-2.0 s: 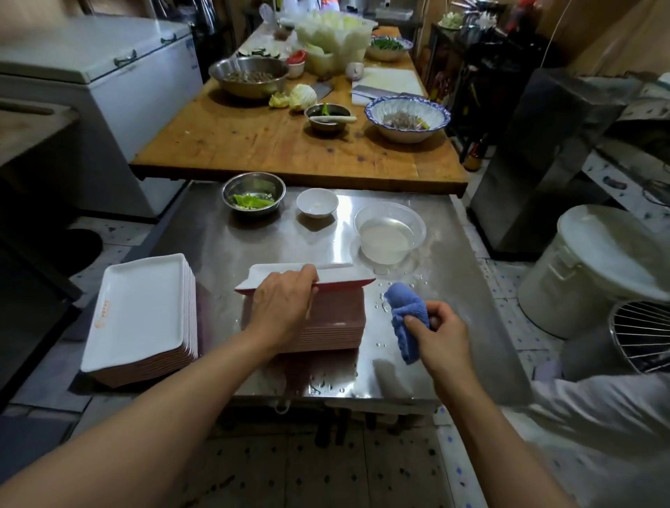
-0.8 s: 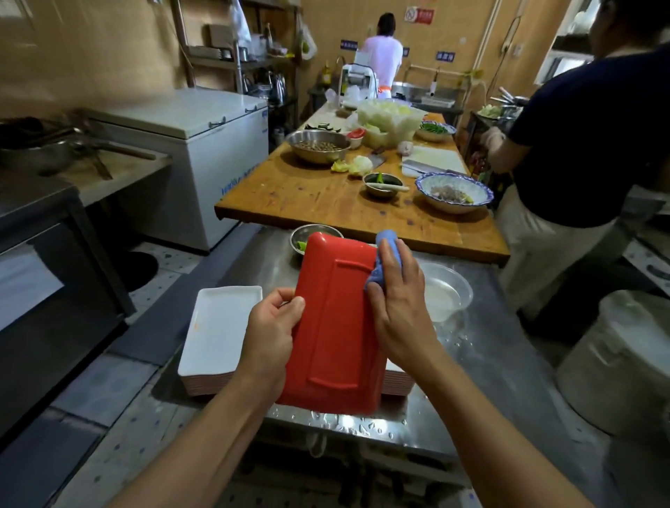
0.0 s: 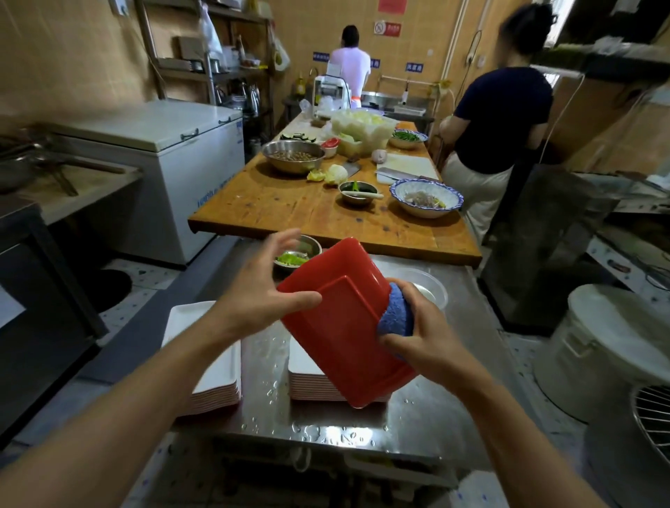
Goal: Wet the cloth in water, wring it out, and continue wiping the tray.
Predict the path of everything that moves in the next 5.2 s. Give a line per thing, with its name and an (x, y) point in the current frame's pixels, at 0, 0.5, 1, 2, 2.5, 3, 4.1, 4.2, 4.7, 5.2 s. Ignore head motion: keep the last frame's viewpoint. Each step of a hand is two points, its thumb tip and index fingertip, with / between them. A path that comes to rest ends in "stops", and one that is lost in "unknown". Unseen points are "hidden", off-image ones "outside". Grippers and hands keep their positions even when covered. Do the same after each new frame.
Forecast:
blue cloth: (396, 313) (338, 254) (371, 263) (284, 291) (301, 288) (265, 321) (294, 336) (301, 333) (302, 347) (325, 322)
red and white rectangular tray: (345, 319) (348, 324) (317, 302) (295, 302) (240, 322) (191, 335) (198, 343) stops
left hand: (325, 295)/(303, 226) (337, 316)/(337, 287) (291, 302)/(288, 265) (249, 292)/(269, 296) (191, 315)/(200, 312) (193, 355)/(201, 346) (230, 375)/(209, 365) (245, 356)/(227, 351) (294, 363)/(293, 337) (288, 366)/(290, 344)
right hand: (378, 335)/(372, 286) (336, 289)/(339, 223) (374, 292)/(370, 247) (278, 327)/(268, 284) (313, 307)/(302, 287) (282, 327)/(260, 318) (305, 340)/(294, 323) (314, 339)/(303, 321) (300, 361)/(300, 351) (319, 339)/(318, 322)

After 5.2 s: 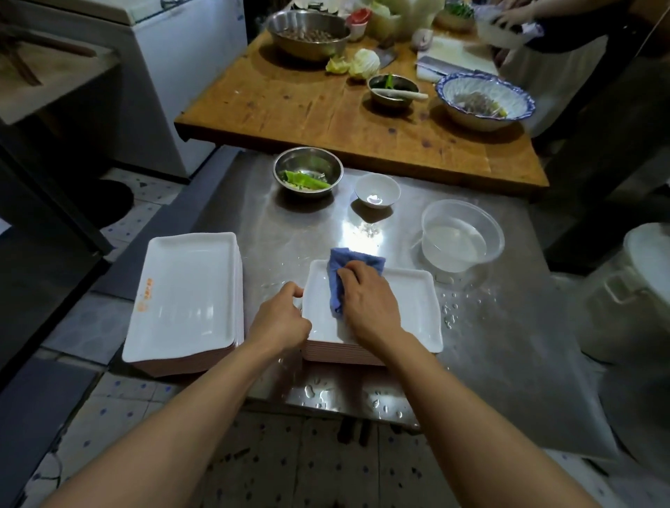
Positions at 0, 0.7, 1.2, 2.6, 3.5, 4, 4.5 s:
blue cloth: (349, 271) (390, 332) (325, 308) (479, 361) (417, 204) (425, 199) (420, 297)
red and white rectangular tray: (377, 305) (377, 305) (377, 305) (381, 314) (367, 317) (342, 298) (364, 262)
left hand: (300, 325)/(304, 298) (303, 325)/(308, 298) (304, 316)/(310, 293) (350, 359)/(364, 356) (347, 263)/(351, 274) (294, 241)/(304, 247) (287, 226)/(298, 231)
right hand: (340, 293)/(339, 271) (395, 357)/(381, 346) (320, 330)/(317, 302) (500, 360)/(484, 348) (423, 245)/(427, 187) (434, 214)/(435, 164) (405, 287)/(457, 245)

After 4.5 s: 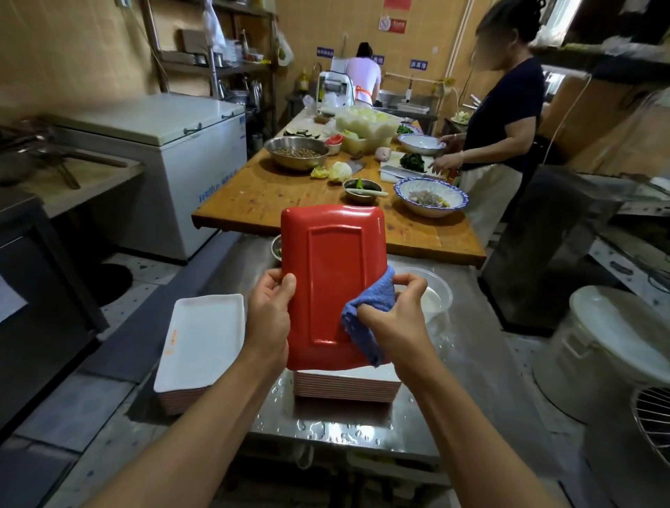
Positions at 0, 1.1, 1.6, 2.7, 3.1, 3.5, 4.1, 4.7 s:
blue cloth: (370, 312) (382, 273) (387, 295) (305, 286) (285, 315) (292, 326) (320, 327) (320, 342)
red and white rectangular tray: (334, 287) (324, 300) (324, 295) (230, 311) (175, 338) (197, 349) (203, 336) (203, 338)
left hand: (291, 273)/(297, 275) (297, 290)/(298, 251) (292, 285)/(292, 274) (188, 298)/(190, 293) (192, 341)/(207, 320) (202, 379)/(216, 360) (240, 376)/(224, 353) (295, 357)/(299, 338)
right hand: (361, 307)/(387, 280) (382, 287)/(383, 261) (384, 330)/(380, 285) (310, 293)/(304, 291) (293, 313)/(283, 308) (298, 324)/(289, 319) (325, 327)/(318, 321) (320, 347)/(319, 335)

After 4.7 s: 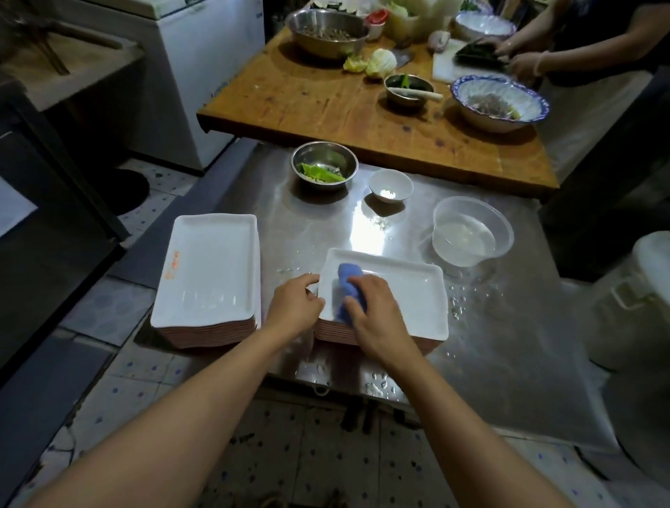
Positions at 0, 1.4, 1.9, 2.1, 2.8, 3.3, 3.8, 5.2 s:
blue cloth: (349, 287) (381, 314) (361, 312) (415, 317) (400, 280) (353, 318) (451, 321) (445, 189)
red and white rectangular tray: (385, 293) (385, 293) (385, 293) (385, 293) (385, 293) (385, 293) (385, 293) (364, 277)
left hand: (317, 299)/(323, 277) (314, 301)/(319, 282) (316, 305)/(321, 287) (315, 303)/(321, 285) (313, 303)/(321, 288) (314, 301)/(320, 285) (327, 297)/(319, 277) (318, 247)/(335, 254)
right hand: (349, 294)/(348, 278) (383, 330)/(375, 321) (365, 331)/(354, 311) (423, 336)/(409, 314) (405, 290)/(398, 270) (362, 327)/(346, 319) (471, 332)/(454, 331) (431, 247)/(441, 169)

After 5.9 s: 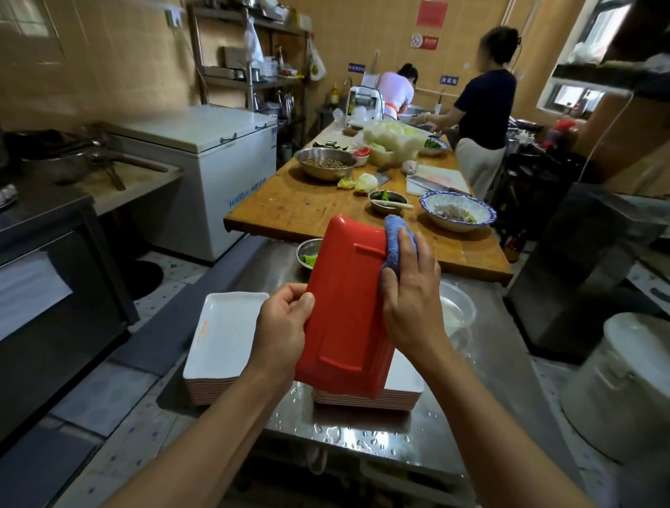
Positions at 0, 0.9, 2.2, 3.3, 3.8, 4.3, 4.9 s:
blue cloth: (396, 241) (420, 321) (404, 295) (316, 274) (302, 293) (316, 316) (331, 329)
red and white rectangular tray: (348, 306) (357, 321) (341, 297) (270, 310) (228, 293) (227, 342) (228, 333)
left hand: (308, 289)/(321, 290) (352, 296)/(354, 248) (313, 284)/(310, 275) (233, 294)/(236, 290) (219, 304)/(218, 293) (219, 387)/(227, 377) (242, 380)/(238, 356)
right hand: (385, 264)/(401, 224) (405, 343)/(408, 295) (398, 327)/(401, 282) (324, 288)/(318, 264) (313, 296)/(306, 281) (324, 319)/(318, 304) (340, 330)/(335, 317)

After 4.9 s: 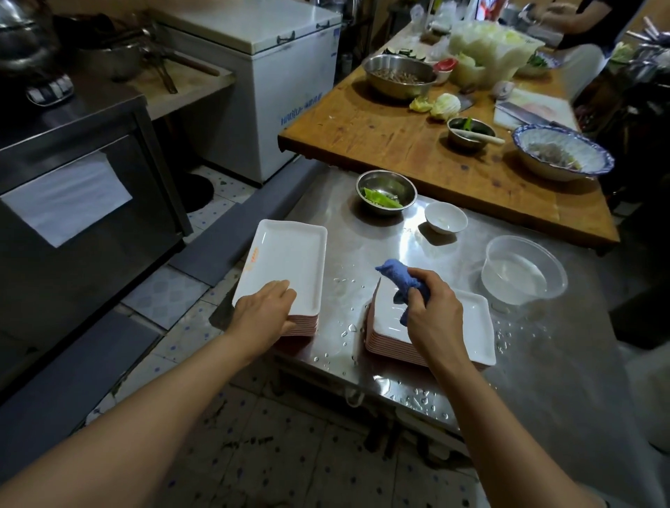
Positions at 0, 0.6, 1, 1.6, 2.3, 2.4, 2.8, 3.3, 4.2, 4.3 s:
blue cloth: (403, 283) (466, 292) (466, 317) (391, 280) (392, 319) (408, 324) (469, 314) (418, 324) (528, 349) (529, 351)
left hand: (295, 318)/(292, 292) (383, 310)/(370, 296) (373, 314)/(377, 298) (377, 314)/(378, 305) (373, 315)/(379, 295) (379, 319)/(380, 281) (373, 319)/(380, 295) (374, 319)/(382, 289) (432, 343)/(438, 332) (419, 350)/(431, 345)
right hand: (414, 286)/(409, 269) (471, 301)/(472, 287) (478, 317)/(470, 314) (390, 292)/(391, 277) (402, 341)/(392, 329) (420, 342)/(411, 332) (475, 324)/(458, 304) (439, 348)/(422, 328) (548, 369)/(539, 371) (550, 371)/(539, 372)

